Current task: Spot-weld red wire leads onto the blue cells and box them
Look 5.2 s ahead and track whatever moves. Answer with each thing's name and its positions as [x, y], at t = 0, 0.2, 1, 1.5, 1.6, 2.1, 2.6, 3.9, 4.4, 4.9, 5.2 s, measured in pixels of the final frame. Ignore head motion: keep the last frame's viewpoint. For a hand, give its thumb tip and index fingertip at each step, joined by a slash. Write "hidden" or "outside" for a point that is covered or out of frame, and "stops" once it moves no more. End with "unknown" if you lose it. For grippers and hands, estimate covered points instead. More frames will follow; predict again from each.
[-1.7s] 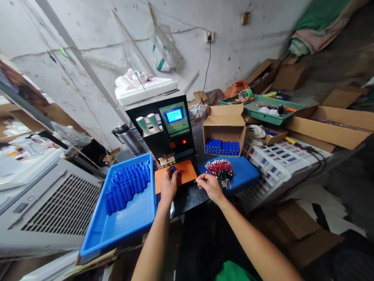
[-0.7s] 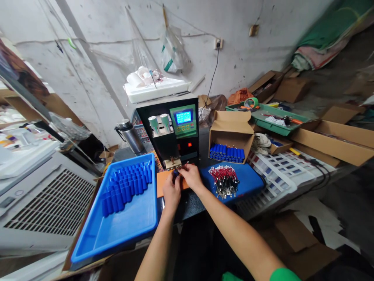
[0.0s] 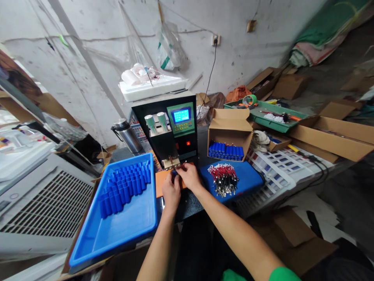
red and black wire lead: hidden hidden [180, 173] [183, 178] [184, 178] [186, 177] [184, 180] [188, 173] [184, 172] [178, 170] hidden
left hand: [178, 175]/[177, 171] [177, 175]/[177, 171] [178, 175]/[177, 171] [178, 179]/[177, 175] [175, 181]/[174, 176] [183, 190]/[183, 191] [180, 188]/[181, 189] [180, 176]/[179, 177] [179, 176]/[178, 174] stops
right hand: [176, 167]/[176, 169] [176, 167]/[176, 170] [179, 172]/[181, 175] [182, 175]/[186, 181] [182, 174]/[187, 179] [184, 171]/[187, 175] [182, 178]/[183, 179] [187, 168]/[189, 171] [182, 167]/[185, 172] [177, 167]/[179, 172] [177, 167]/[178, 172]

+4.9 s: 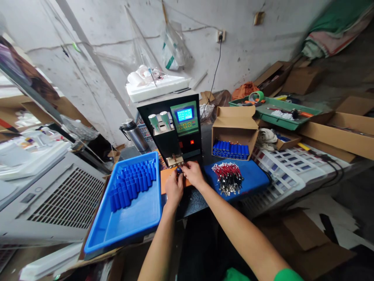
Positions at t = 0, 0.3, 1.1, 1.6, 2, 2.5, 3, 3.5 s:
red and black wire lead: [181, 168] hidden hidden hidden [182, 169] [192, 169] [202, 169] hidden
left hand: [181, 173]/[181, 171] [181, 174]/[181, 170] [181, 173]/[181, 172] [181, 173]/[181, 171] [183, 172]/[181, 168] [184, 177]/[185, 171] [200, 171]/[200, 166] [226, 151]/[231, 145]

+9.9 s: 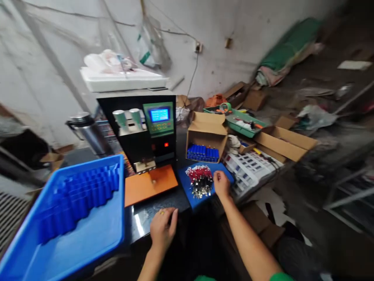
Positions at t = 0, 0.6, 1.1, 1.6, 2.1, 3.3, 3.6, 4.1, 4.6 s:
blue cylindrical battery cell: hidden hidden hidden hidden hidden [58, 244] [57, 239] [74, 226] [146, 186]
red and black wire lead: hidden [195, 166] [198, 160] [196, 158] [181, 185] [172, 215] [168, 223] [167, 217] [174, 206]
left hand: [175, 212]/[176, 212] [175, 211]/[175, 210] [176, 211]/[176, 210] [174, 211]/[174, 210] [170, 203]/[169, 198] [80, 241]/[83, 226] [61, 245]/[62, 223] [90, 221]/[82, 214] [153, 183]/[153, 182]
right hand: [216, 173]/[215, 173] [198, 164]/[196, 166] [197, 156]/[197, 158] [196, 152]/[197, 156] [182, 175]/[182, 178] [166, 224]/[169, 227] [164, 229]/[168, 234] [165, 223]/[167, 226] [172, 210]/[173, 214]

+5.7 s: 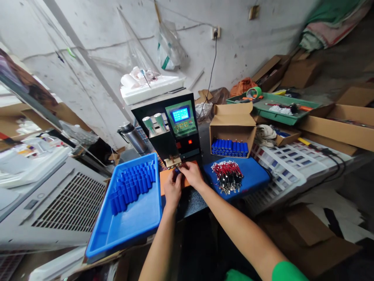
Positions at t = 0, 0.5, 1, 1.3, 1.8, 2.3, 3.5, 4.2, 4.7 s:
red and black wire lead: [180, 168] [181, 169] [182, 170] [183, 170] [187, 172] [185, 174] [190, 170] [185, 169] hidden
left hand: [181, 173]/[179, 167] [180, 173]/[178, 167] [181, 173]/[179, 167] [181, 173]/[180, 168] [176, 179]/[175, 175] [180, 181]/[181, 182] [182, 173]/[181, 170] stops
right hand: [179, 166]/[180, 169] [179, 166]/[179, 169] [179, 166]/[179, 168] [182, 167]/[184, 172] [185, 164]/[186, 170] [183, 171]/[185, 173] [189, 166]/[190, 170] [185, 166]/[186, 168] unknown

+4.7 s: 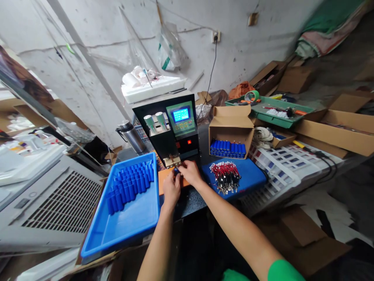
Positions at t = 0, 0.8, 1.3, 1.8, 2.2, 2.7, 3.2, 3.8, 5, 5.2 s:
blue cylindrical battery cell: [176, 173] [175, 174] [175, 174] [191, 167] [234, 139] hidden hidden hidden hidden hidden
red and black wire lead: hidden hidden hidden hidden hidden hidden hidden [211, 175] [192, 183] [189, 186]
left hand: [179, 174]/[179, 169] [178, 174]/[179, 171] [181, 172]/[179, 168] [194, 169]/[190, 163] [234, 141]/[232, 135] [237, 143]/[235, 136] [204, 195]/[203, 191] [202, 197]/[202, 195] [190, 189]/[193, 190] [189, 192]/[190, 197]

